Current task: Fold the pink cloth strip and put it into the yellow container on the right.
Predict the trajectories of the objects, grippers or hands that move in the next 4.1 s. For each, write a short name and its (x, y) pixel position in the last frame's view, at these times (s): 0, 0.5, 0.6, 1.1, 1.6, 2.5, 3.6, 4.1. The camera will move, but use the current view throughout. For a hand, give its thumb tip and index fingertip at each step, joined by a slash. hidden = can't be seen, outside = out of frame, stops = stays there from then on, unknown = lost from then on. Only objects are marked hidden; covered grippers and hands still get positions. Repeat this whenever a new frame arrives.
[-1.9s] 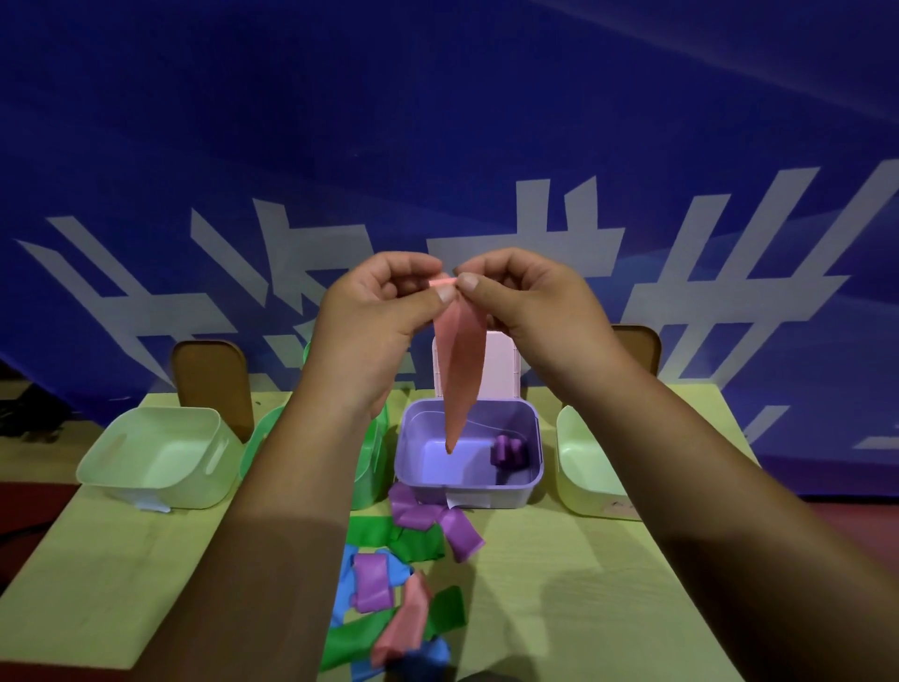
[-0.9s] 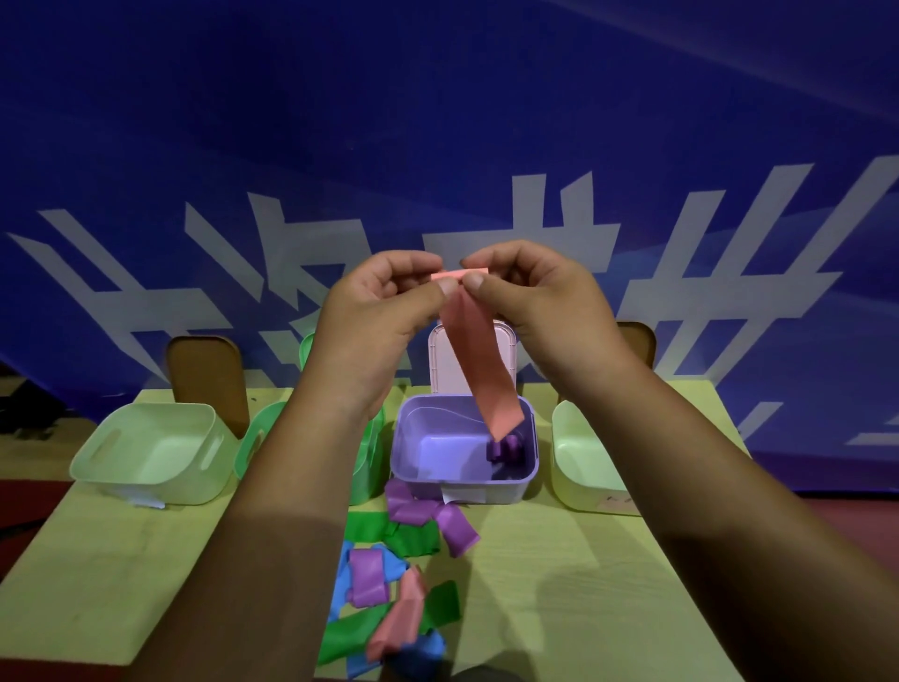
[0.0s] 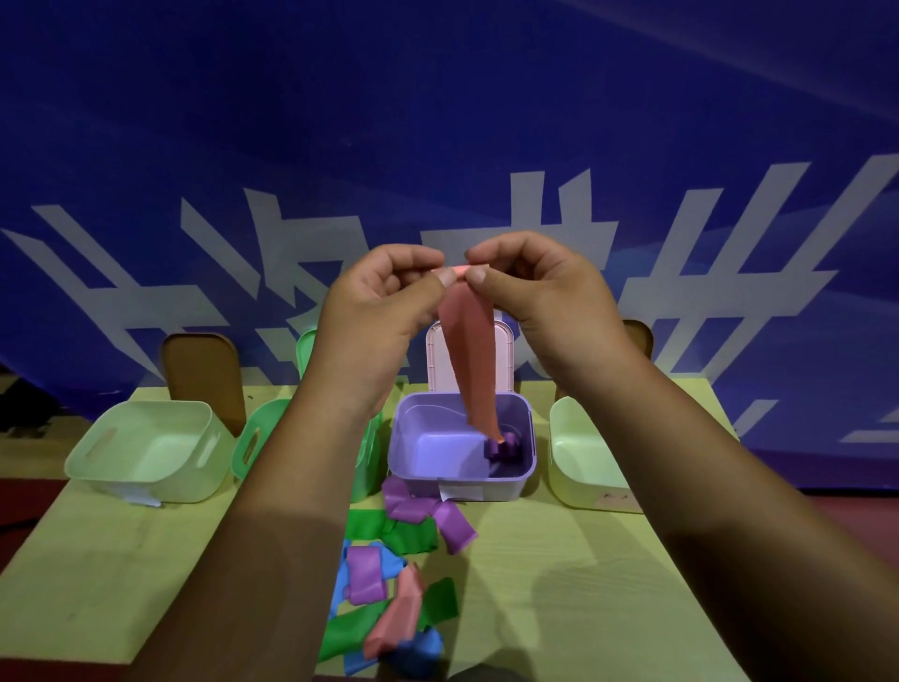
pink cloth strip: (471, 349) (450, 333) (460, 332) (445, 331) (452, 339) (456, 314) (444, 305) (461, 323)
left hand: (445, 277)/(437, 262) (434, 290)/(424, 256) (437, 290)/(426, 261) (431, 273)/(425, 257) (429, 279)/(419, 252) (434, 258)/(424, 242) (426, 253)/(419, 234) (429, 279)/(424, 267)
right hand: (481, 277)/(478, 263) (472, 276)/(467, 268) (473, 278)/(468, 264) (484, 257)/(466, 264) (467, 266)/(460, 264) (471, 255)/(466, 239) (459, 239)/(458, 235) (469, 268)/(464, 256)

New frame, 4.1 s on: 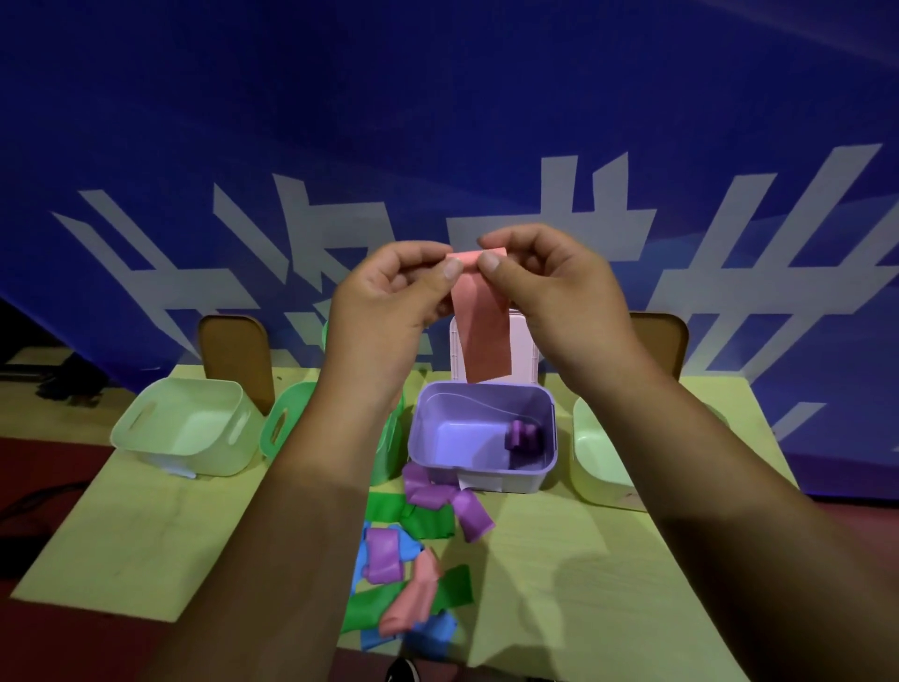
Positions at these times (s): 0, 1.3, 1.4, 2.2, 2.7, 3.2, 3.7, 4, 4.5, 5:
pink cloth strip: (482, 315) (420, 265) (405, 262) (315, 255) (301, 265) (300, 262) (301, 256) (305, 253) (300, 251) (298, 246)
left hand: (451, 270)/(445, 257) (398, 241)/(391, 218) (382, 234)/(380, 213) (297, 230)/(290, 202) (283, 246)/(278, 215) (282, 242)/(279, 218) (284, 240)/(283, 217) (283, 235)/(293, 230) (279, 239)/(283, 228) (279, 245)/(284, 231)
right hand: (492, 259)/(487, 246) (426, 220)/(420, 210) (413, 219)/(407, 206) (327, 210)/(325, 206) (310, 221)/(312, 219) (308, 224)/(307, 221) (307, 222)/(309, 223) (311, 227)/(308, 217) (307, 231)/(306, 220) (311, 236)/(309, 226)

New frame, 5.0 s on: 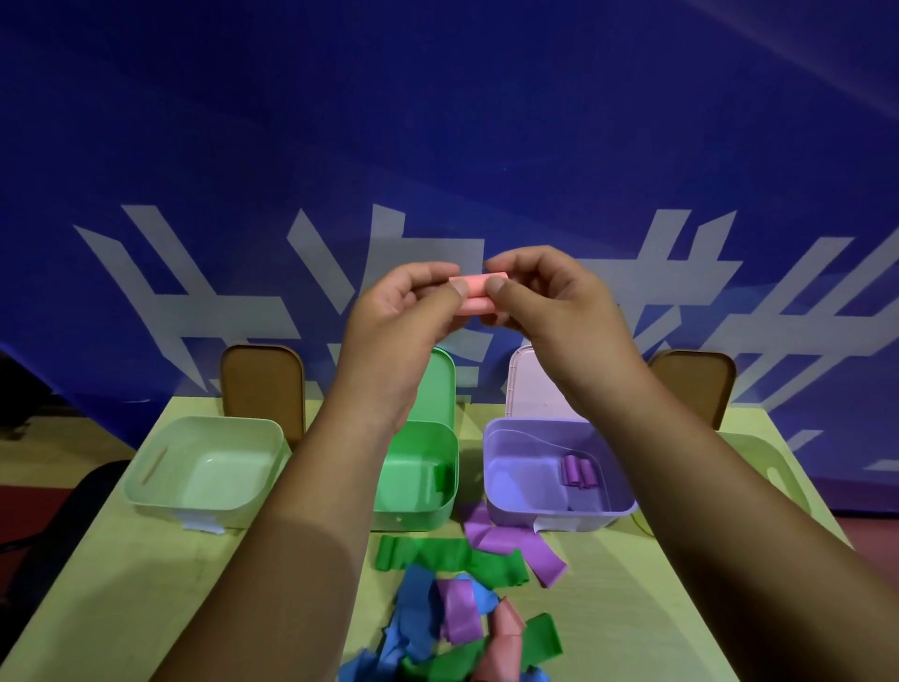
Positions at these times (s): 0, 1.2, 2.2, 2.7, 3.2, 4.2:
pink cloth strip: (478, 294) (571, 313) (695, 458) (678, 492) (680, 491) (684, 482)
left hand: (458, 292)/(455, 277) (575, 326)/(574, 303) (738, 455)/(729, 443) (704, 480)/(705, 479) (708, 476)/(702, 479) (626, 457)/(636, 457)
right hand: (497, 286)/(492, 274) (597, 334)/(605, 305) (810, 459)/(796, 455) (797, 464)/(788, 465) (794, 463)/(785, 464) (661, 472)/(653, 471)

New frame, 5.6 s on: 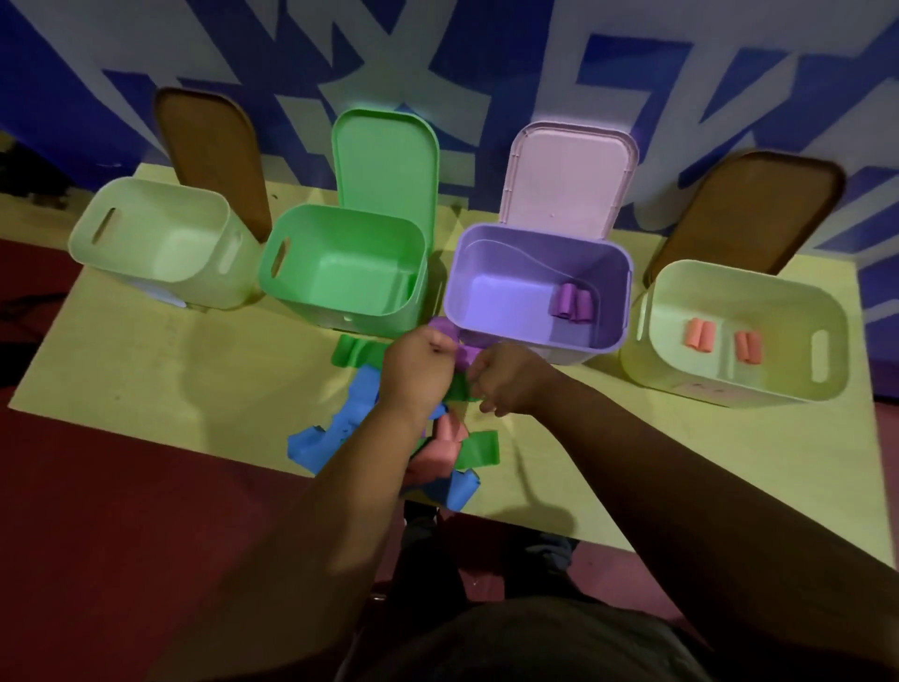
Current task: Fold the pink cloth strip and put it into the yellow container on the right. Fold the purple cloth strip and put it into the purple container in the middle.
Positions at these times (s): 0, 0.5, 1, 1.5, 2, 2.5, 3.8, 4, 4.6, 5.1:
pink cloth strip: (700, 335) (690, 337) (680, 339) (677, 336) (677, 335) (687, 341) (729, 339) stops
left hand: (439, 355)/(457, 351) (659, 293)/(690, 290) (716, 324)/(695, 318) (713, 330)/(703, 346) (702, 321)/(682, 332) (704, 338)/(695, 337) (716, 313)/(713, 320) (698, 285)/(693, 290) (434, 372)/(442, 371) (391, 406)/(399, 392)
right hand: (479, 384)/(472, 382) (691, 341)/(675, 350) (760, 340)/(744, 339) (733, 335)/(715, 345) (738, 341)/(722, 342) (746, 343)/(730, 344) (818, 309)/(789, 312) (750, 296)/(730, 303) (485, 372)/(479, 375) (443, 406)/(437, 398)

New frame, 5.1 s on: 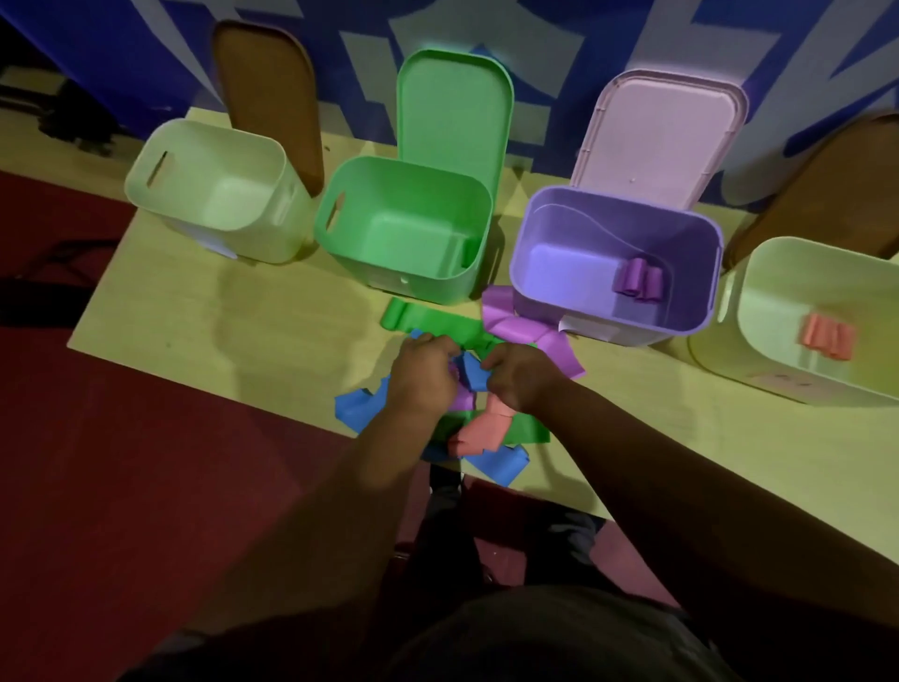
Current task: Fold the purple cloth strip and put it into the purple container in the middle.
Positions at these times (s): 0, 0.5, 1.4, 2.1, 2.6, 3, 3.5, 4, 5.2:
purple cloth strip: (461, 392) (430, 298) outside outside outside outside (621, 35) (757, 70) outside
left hand: (442, 375)/(451, 361) (428, 250)/(428, 256) outside outside outside outside outside (617, 59)/outside outside
right hand: (496, 380)/(489, 371) (443, 299)/(461, 314) outside outside outside outside outside/(721, 145) outside outside

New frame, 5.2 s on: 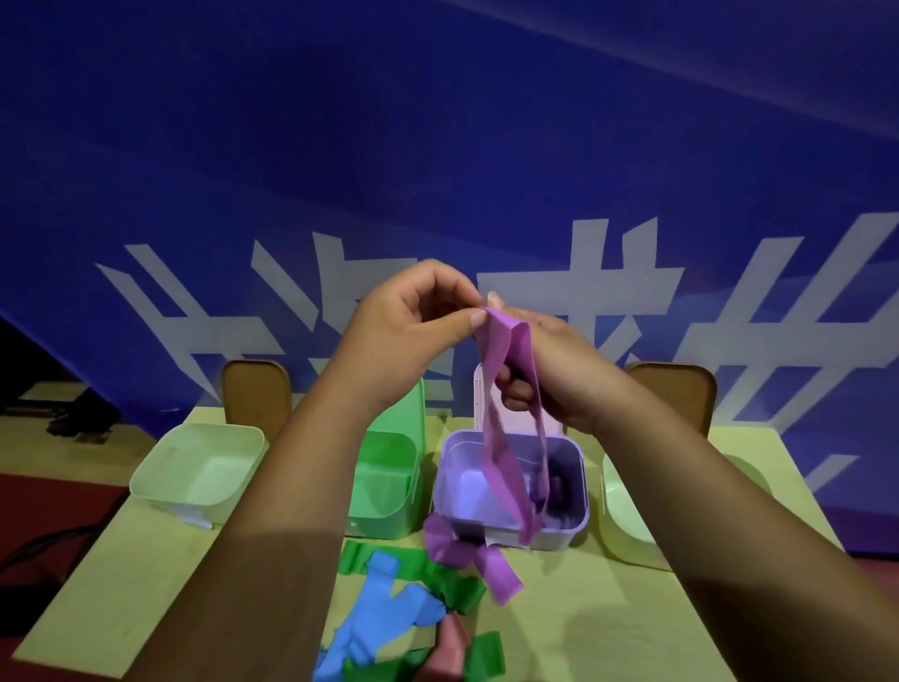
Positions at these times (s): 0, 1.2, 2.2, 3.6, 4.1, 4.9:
purple cloth strip: (510, 419) (471, 372) (471, 394) (493, 374) (499, 392) (505, 388)
left hand: (476, 321)/(473, 307) (454, 299)/(458, 290) (434, 305)/(437, 292) (477, 297)/(479, 293) (485, 301)/(483, 286) (481, 303)/(483, 283)
right hand: (485, 294)/(475, 348) (480, 308)/(465, 317) (474, 302)/(467, 307) (502, 297)/(490, 306) (510, 280)/(494, 299) (512, 275)/(498, 301)

